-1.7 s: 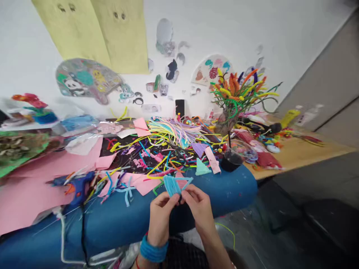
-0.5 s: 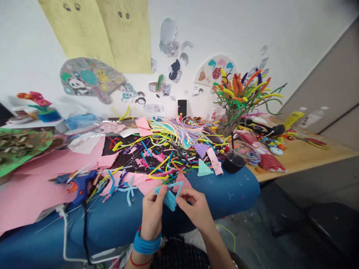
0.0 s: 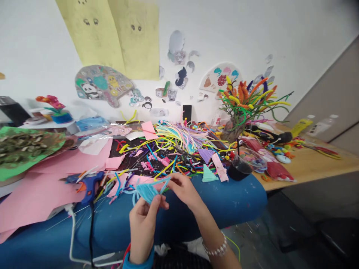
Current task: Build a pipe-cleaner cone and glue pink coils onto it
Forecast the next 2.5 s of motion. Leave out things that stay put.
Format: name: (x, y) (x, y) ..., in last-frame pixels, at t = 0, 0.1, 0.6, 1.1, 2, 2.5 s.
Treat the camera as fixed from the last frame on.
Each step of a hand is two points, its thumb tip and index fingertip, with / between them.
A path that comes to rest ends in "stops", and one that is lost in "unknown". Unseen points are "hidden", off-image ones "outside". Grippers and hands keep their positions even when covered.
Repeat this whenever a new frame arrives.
light blue pipe-cleaner cone: (150, 191) (145, 197) (123, 212) (100, 196) (87, 194) (88, 196)
blue hot glue gun: (88, 185) (88, 185) (86, 182) (117, 162) (133, 187) (130, 191)
left hand: (160, 195)/(162, 199) (152, 200)/(155, 204) (128, 213)/(125, 217) (103, 201)/(96, 200) (84, 205)/(67, 210) (87, 208)/(68, 212)
right hand: (163, 180)/(163, 184) (144, 173)/(148, 180) (81, 171)/(84, 180) (107, 173)/(104, 171) (128, 195)/(130, 196) (130, 196)/(125, 200)

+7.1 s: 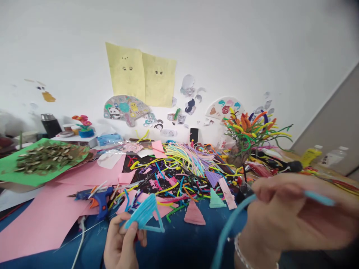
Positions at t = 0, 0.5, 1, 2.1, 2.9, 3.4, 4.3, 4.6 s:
light blue pipe-cleaner cone: (145, 213) (180, 234) (192, 236) (191, 237) (191, 234) (190, 209) (190, 202) (190, 205)
light blue pipe cleaner: (233, 161) (205, 268) outside hidden hidden hidden (206, 206) (205, 210)
left hand: (135, 219)/(129, 218) (169, 229)/(166, 231) (184, 236)/(184, 254) (186, 238)/(185, 255) (186, 236)/(185, 254) (186, 212)/(184, 226) (183, 202)/(182, 218) (184, 204)/(182, 220)

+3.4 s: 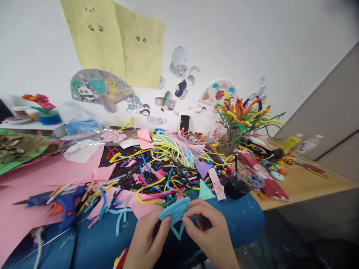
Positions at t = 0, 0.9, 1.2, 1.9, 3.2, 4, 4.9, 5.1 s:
light blue pipe-cleaner cone: (176, 213) (177, 202) (176, 206) (182, 219) (176, 226) (177, 225) (182, 220) (184, 215)
left hand: (170, 217)/(168, 234) (169, 202)/(166, 220) (169, 205)/(166, 224) (179, 226)/(185, 212) (174, 229)/(174, 214) (180, 228)/(177, 213) (167, 219)/(167, 203) (162, 218)/(166, 225)
right hand: (186, 217)/(186, 223) (184, 206)/(192, 203) (184, 210)/(190, 207) (187, 222)/(193, 221) (184, 232)/(186, 226) (189, 234)/(185, 225) (193, 226)/(195, 237) (195, 221)/(195, 233)

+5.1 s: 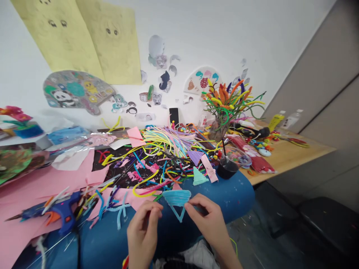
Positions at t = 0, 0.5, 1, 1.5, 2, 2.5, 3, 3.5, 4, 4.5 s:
light blue pipe-cleaner cone: (177, 200) (180, 195) (180, 193) (175, 192) (177, 195) (177, 196) (175, 195) (174, 196) (179, 192) (168, 194)
light blue pipe cleaner: hidden hidden hidden (194, 219) (220, 199) (219, 194) (217, 194) (214, 195) (216, 194) (212, 203)
left hand: (156, 206)/(160, 211) (162, 209)/(170, 228) (179, 212)/(181, 201) (175, 209)/(178, 205) (171, 203)/(171, 203) (175, 201)/(177, 207) (171, 200)/(174, 205) (169, 199)/(173, 205) (157, 197)/(158, 204) (176, 208)/(172, 200)
right hand: (187, 203)/(188, 213) (189, 202)/(189, 209) (188, 203)/(185, 207) (183, 216)/(172, 205) (181, 205)/(178, 205) (187, 197)/(183, 200) (185, 198)/(181, 202) (183, 198)/(180, 205) (188, 196)/(185, 203) (177, 209)/(171, 208)

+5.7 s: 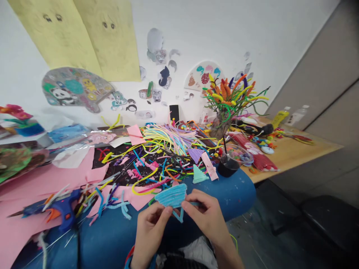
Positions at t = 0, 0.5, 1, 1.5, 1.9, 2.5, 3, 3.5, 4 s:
light blue pipe-cleaner cone: (173, 198) (172, 198) (169, 192) (164, 191) (169, 198) (173, 200) (175, 197) stops
light blue pipe cleaner: hidden (191, 224) (202, 200) (214, 215) hidden hidden hidden hidden hidden
left hand: (172, 206)/(173, 218) (171, 206)/(174, 217) (172, 210)/(171, 199) (165, 203)/(166, 209) (166, 206)/(167, 217) (168, 205)/(168, 211) (170, 204)/(166, 203) (169, 203)/(169, 204) (166, 200)/(167, 206)
right hand: (183, 202)/(183, 209) (182, 202)/(180, 206) (176, 208)/(170, 206) (173, 214)/(164, 211) (179, 206)/(178, 202) (177, 205)/(176, 211) (178, 203)/(179, 213) (176, 204)/(175, 211) (175, 205)/(175, 213)

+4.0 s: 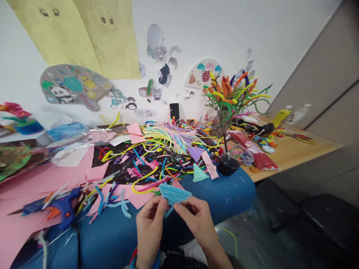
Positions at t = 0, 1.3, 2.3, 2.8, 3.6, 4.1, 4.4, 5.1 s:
light blue pipe-cleaner cone: (174, 196) (173, 226) (186, 236) (190, 241) (181, 225) (182, 218) (181, 232) (177, 224)
light blue pipe cleaner: hidden (219, 202) (198, 192) (196, 191) (213, 203) (213, 200) (203, 194) hidden
left hand: (166, 199)/(167, 205) (167, 212)/(170, 206) (181, 232)/(174, 230) (185, 233)/(177, 236) (176, 221)/(170, 226) (177, 217)/(175, 217) (182, 221)/(190, 210) (179, 214)/(168, 199)
right hand: (175, 204)/(174, 212) (189, 217)/(178, 212) (187, 220)/(182, 220) (183, 212)/(183, 218) (185, 215)/(181, 213) (188, 212)/(186, 218) (192, 224)/(185, 227) (183, 217)/(178, 215)

